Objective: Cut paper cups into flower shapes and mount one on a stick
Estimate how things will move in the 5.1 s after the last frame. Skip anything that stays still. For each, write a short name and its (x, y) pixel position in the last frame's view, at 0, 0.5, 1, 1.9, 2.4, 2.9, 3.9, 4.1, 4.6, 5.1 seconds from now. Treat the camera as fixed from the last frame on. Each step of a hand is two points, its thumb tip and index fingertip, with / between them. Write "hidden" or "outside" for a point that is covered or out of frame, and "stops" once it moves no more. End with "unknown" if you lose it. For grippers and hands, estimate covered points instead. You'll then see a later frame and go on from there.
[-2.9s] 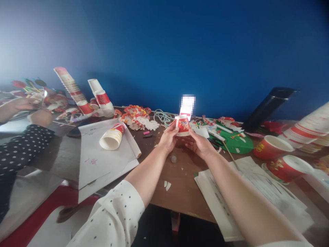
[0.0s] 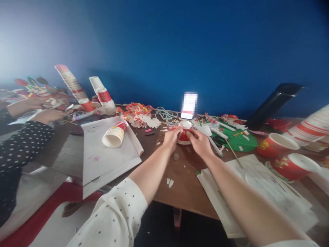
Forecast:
red paper cup cut into strips: (185, 132) (187, 135) (188, 136) (189, 136) (187, 142) (186, 145) stops
left hand: (183, 124)/(183, 127) (187, 127)/(186, 127) (186, 126)/(185, 126) (188, 129)/(185, 129) (187, 135)/(184, 134) unknown
right hand: (187, 131)/(186, 129) (193, 128)/(189, 132) (192, 128)/(189, 132) (192, 129)/(190, 135) (189, 135)/(192, 146) (187, 140)/(187, 140) (189, 141)/(187, 142) (188, 141)/(187, 143) (189, 142)/(188, 144) (190, 144)/(188, 145)

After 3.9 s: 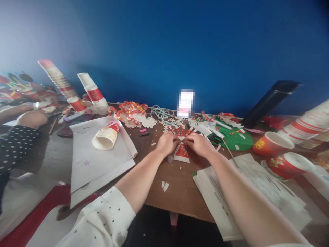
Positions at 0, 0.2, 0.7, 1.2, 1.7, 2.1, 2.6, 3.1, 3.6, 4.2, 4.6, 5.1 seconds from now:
left hand: (180, 140)/(181, 141) (180, 141)/(180, 141) (180, 141)/(180, 143) (179, 142)/(179, 144) (178, 143)/(179, 146) (178, 143)/(178, 145) (168, 134)/(174, 131) (175, 142)/(180, 143) (172, 142)/(177, 142) (166, 132)/(169, 127) (176, 138)/(176, 138) (166, 129)/(168, 129)
right hand: (184, 141)/(183, 142) (184, 141)/(183, 143) (185, 142)/(183, 144) (185, 144)/(184, 145) (185, 144)/(183, 145) (186, 140)/(181, 138) (183, 148)/(180, 142) (190, 138)/(184, 135) (189, 142)/(181, 138) (187, 143)/(180, 143) (187, 138)/(181, 136) (184, 137)/(182, 137)

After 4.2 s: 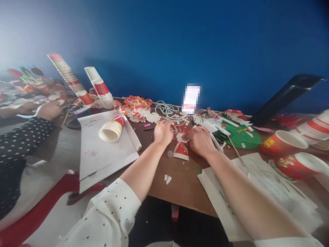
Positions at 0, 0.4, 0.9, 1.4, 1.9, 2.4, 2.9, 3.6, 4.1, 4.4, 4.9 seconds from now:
red paper cup cut into strips: (181, 141) (182, 144) (184, 143) (192, 138) (201, 130) (196, 134) (185, 147) (185, 143) (182, 144) (184, 143) (182, 149)
left hand: (170, 128)/(174, 123) (181, 134)/(181, 134) (170, 125)/(172, 125) (166, 122)/(168, 121) (187, 129)/(189, 121) (193, 147)/(192, 142) (189, 131)/(190, 147) (182, 136)/(182, 134) (178, 130)/(178, 130) (182, 136)/(182, 134) (180, 137)/(181, 138)
right hand: (192, 139)/(184, 139) (191, 134)/(185, 132) (188, 133)/(187, 134) (197, 129)/(195, 129) (199, 126)/(199, 125) (200, 125)/(199, 125) (189, 133)/(187, 134) (196, 132)/(196, 132) (188, 140)/(188, 137) (192, 134)/(192, 134) (184, 141)/(184, 143)

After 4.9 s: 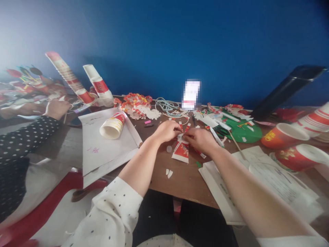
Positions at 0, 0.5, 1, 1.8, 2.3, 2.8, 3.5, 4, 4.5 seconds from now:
red paper cup cut into strips: (182, 143) (184, 140) (184, 136) (183, 137) (184, 132) (186, 139) stops
left hand: (180, 132)/(182, 133) (180, 136)/(182, 136) (181, 129)/(182, 132) (180, 133)/(181, 135) (171, 119)/(175, 116) unknown
right hand: (184, 136)/(185, 138) (189, 132)/(185, 131) (188, 133)/(188, 133) (187, 133)/(186, 135) (202, 119)/(200, 116) (187, 128)/(187, 129) (189, 127)/(187, 127) (186, 129)/(185, 129) (186, 130)/(186, 131)

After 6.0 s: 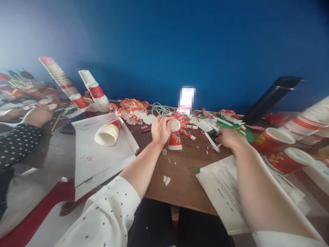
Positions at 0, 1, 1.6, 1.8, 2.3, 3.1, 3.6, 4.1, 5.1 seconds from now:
red paper cup cut into strips: (176, 130) (177, 128) (180, 131) (184, 125) (182, 129) (160, 119) (162, 119) stops
black-handled scissors: (217, 135) (207, 121) (201, 119) (209, 119) (204, 118) (187, 134) (187, 134) (188, 133) (189, 130)
left hand: (169, 121)/(170, 121) (171, 120)/(172, 120) (177, 122)/(177, 121) (173, 119)/(171, 125) (182, 125)/(186, 127) (155, 115)/(160, 114) (156, 115)/(162, 115) stops
right hand: (215, 140)/(216, 136) (199, 121)/(198, 123) (191, 123)/(194, 122) (198, 120)/(200, 119) (194, 122)/(196, 120) (181, 133)/(183, 140) (180, 134)/(185, 142) (181, 132)/(186, 140) (183, 129)/(189, 139)

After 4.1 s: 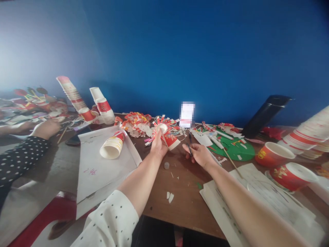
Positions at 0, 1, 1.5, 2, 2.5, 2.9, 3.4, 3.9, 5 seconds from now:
black-handled scissors: (190, 147) (191, 144) (191, 144) (192, 143) (193, 142) (195, 142) stops
left hand: (161, 129)/(166, 128) (161, 129)/(165, 128) (164, 129)/(166, 129) (165, 129)/(167, 129) (166, 129)/(168, 130) (168, 130)/(169, 132) (167, 130)/(167, 131) (164, 128)/(166, 129) (169, 130)/(170, 130)
right hand: (183, 145)/(188, 153) (185, 142)/(191, 153) (186, 144)/(191, 152) (187, 145)/(193, 153) (188, 144)/(194, 152) (190, 142)/(194, 150) (190, 142)/(194, 149) (188, 144)/(192, 151) (191, 142)/(195, 148)

